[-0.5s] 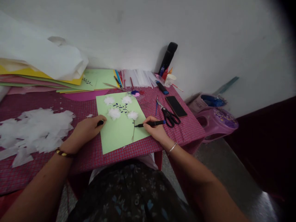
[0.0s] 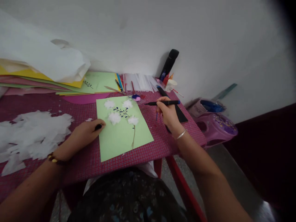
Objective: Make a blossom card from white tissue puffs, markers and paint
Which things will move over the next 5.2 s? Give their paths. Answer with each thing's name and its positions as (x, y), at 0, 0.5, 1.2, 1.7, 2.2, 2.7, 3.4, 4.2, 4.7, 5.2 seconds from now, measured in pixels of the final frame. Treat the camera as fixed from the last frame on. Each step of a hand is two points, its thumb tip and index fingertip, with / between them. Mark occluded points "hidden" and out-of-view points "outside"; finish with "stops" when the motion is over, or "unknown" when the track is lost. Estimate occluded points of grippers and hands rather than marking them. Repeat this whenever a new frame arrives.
black dual-tip marker: (162, 103) (147, 93) (149, 90) (162, 87) (129, 104) (128, 111) (126, 113) (136, 106) (153, 121) (152, 129)
black marker cap: (98, 127) (114, 108) (130, 89) (113, 89) (76, 115) (84, 120) (87, 122) (80, 118) (69, 116) (65, 116)
clear plastic palette with blue, pink and red paint: (137, 98) (137, 98) (137, 98) (134, 96) (104, 105) (108, 108) (108, 111) (108, 112) (98, 108) (97, 107)
right hand: (157, 103)/(158, 102) (145, 89)/(145, 92) (149, 88)/(147, 89) (166, 82)/(160, 83) (126, 104)/(126, 102) (126, 110)/(125, 109) (122, 112)/(122, 112) (139, 101)/(137, 104) (151, 121)/(151, 120) (150, 128)/(151, 127)

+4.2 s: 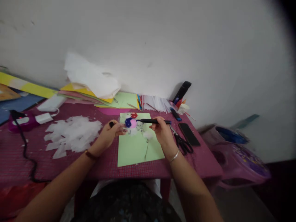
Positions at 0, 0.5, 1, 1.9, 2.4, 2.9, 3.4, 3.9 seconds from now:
black dual-tip marker: (154, 121) (166, 137) (164, 144) (164, 145) (165, 142) (164, 144) stops
black marker cap: (111, 124) (104, 121) stops
clear plastic palette with blue, pink and red paint: (131, 123) (124, 118) stops
left hand: (122, 122)/(118, 125) (113, 121)/(112, 123) stops
right hand: (157, 117)/(155, 120) (164, 136)/(164, 136) (162, 142)/(163, 143) (161, 143)/(162, 143) (165, 140)/(164, 140) (162, 141)/(162, 142) stops

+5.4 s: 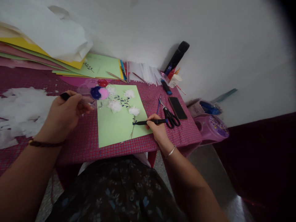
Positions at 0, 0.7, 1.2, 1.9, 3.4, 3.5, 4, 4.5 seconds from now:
black dual-tip marker: (150, 122) (154, 127) (153, 128) (156, 124) (155, 128) stops
black marker cap: (65, 96) (65, 96) (65, 96) (74, 99) (79, 101) stops
clear plastic palette with blue, pink and red paint: (99, 93) (99, 92) (100, 92) (107, 98) (110, 105) stops
left hand: (84, 98)/(79, 99) (83, 98)/(79, 98) (84, 97)/(79, 98) (91, 100)/(87, 103) (96, 104)/(95, 109) stops
right hand: (148, 121)/(149, 121) (151, 126)/(152, 125) (150, 127)/(150, 127) (155, 121)/(154, 121) (153, 127)/(153, 126) (153, 126)/(152, 126) (150, 127)/(150, 126) (153, 128)/(154, 127)

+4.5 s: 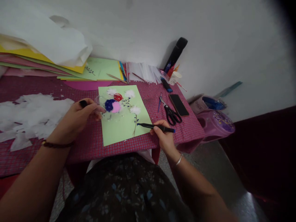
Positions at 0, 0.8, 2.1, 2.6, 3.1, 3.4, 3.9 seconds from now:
black dual-tip marker: (156, 128) (151, 129) (154, 132) (154, 131) (148, 118) (137, 119) (139, 114)
black marker cap: (83, 104) (84, 104) (84, 104) (83, 104) (92, 109) (93, 111) (89, 107)
clear plastic palette with blue, pink and red paint: (113, 105) (113, 106) (113, 106) (113, 105) (119, 117) (118, 119) (118, 114)
left hand: (99, 105)/(97, 109) (99, 106)/(101, 110) (99, 105)/(101, 110) (99, 105)/(100, 109) (105, 113)/(103, 117) (108, 117)/(105, 120) (102, 111)/(100, 114)
right hand: (154, 126)/(155, 125) (148, 129)/(150, 128) (150, 131)/(152, 131) (151, 130)/(153, 130) (147, 119)/(148, 116) (135, 118)/(135, 116) (140, 114)/(140, 112)

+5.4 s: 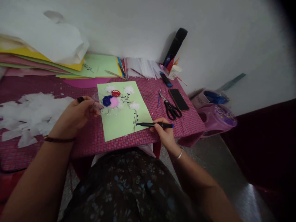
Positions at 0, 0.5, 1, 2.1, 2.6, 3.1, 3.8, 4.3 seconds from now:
black dual-tip marker: (155, 125) (156, 85) (152, 86) (178, 75) hidden hidden (163, 86) (155, 88)
black marker cap: (80, 99) (74, 98) (72, 97) hidden (107, 89) (88, 95) (91, 95) (91, 96)
clear plastic palette with blue, pink and red paint: (111, 101) (104, 93) (100, 88) (155, 87) (155, 84) stops
left hand: (95, 103)/(93, 104) (91, 99)/(84, 100) (89, 96)/(81, 100) (151, 82)/(149, 83) (117, 89)/(115, 92) (96, 92)/(93, 99) (99, 94)/(96, 100) (100, 95)/(93, 100)
right hand: (154, 123)/(154, 123) (160, 82)/(158, 83) (155, 81)/(154, 85) (180, 73)/(179, 79) unknown

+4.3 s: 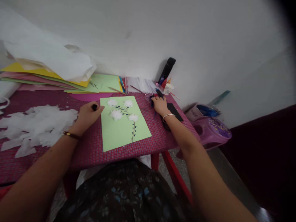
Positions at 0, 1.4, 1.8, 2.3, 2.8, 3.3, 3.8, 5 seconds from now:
black dual-tip marker: (152, 102) (150, 96) (150, 96) (150, 96) (150, 96) (150, 96) (150, 97) (136, 106)
black marker cap: (94, 107) (86, 113) (91, 109) (102, 109) (116, 116) (114, 106) (109, 107) (119, 116)
left hand: (103, 107)/(96, 112) (94, 108)/(92, 111) (97, 108)/(100, 101) (109, 107)/(111, 100) (117, 113)/(112, 119) (118, 109)/(113, 111) (113, 107)/(109, 109) (123, 115)/(120, 119)
right hand: (155, 101)/(151, 99) (142, 108)/(139, 107) (142, 106)/(140, 104) (139, 109)/(136, 110) (124, 112)/(123, 109) (145, 98)/(146, 101) (149, 98)/(152, 96) (130, 103)/(132, 106)

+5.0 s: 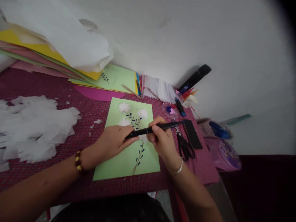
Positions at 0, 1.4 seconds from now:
black dual-tip marker: (157, 128) (171, 111)
black marker cap: (131, 135) (156, 128)
left hand: (137, 137)/(131, 137) (129, 127)/(129, 124)
right hand: (151, 125)/(152, 127) (164, 112)/(158, 118)

